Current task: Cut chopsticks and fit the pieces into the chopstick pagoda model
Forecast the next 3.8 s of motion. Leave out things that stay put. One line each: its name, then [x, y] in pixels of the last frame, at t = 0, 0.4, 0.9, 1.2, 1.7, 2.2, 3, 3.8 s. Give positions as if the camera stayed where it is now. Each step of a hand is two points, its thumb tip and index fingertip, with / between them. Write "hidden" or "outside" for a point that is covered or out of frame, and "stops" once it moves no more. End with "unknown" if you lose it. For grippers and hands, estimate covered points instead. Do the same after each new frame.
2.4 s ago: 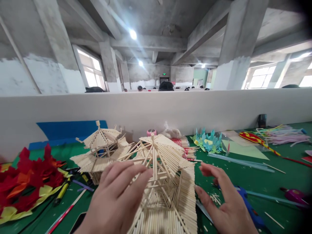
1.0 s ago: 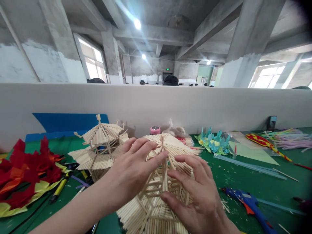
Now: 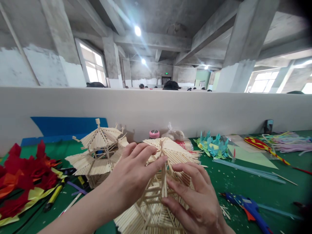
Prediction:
short cut chopstick piece: [164, 180] [164, 181] [164, 181] [164, 181] [164, 182] [164, 182] [164, 178] [169, 174]
left hand: [150, 165]/[166, 161] [150, 165]/[165, 162] [155, 168]/[167, 164] [159, 169]/[166, 164] [159, 171]/[166, 164] [158, 172]/[167, 164] [153, 165]/[167, 162] [149, 162]/[166, 158]
right hand: [171, 193]/[168, 180] [171, 194]/[168, 182] [171, 195]/[167, 180] [170, 194]/[166, 182] [170, 194]/[167, 185] [174, 195]/[168, 185] [172, 182]/[168, 188] [178, 185]/[170, 185]

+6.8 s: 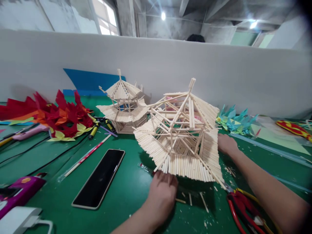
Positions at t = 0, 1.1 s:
left hand: [174, 182]/[176, 183] [161, 172]/[161, 167]
right hand: [212, 140]/[212, 136] [217, 145]/[217, 141]

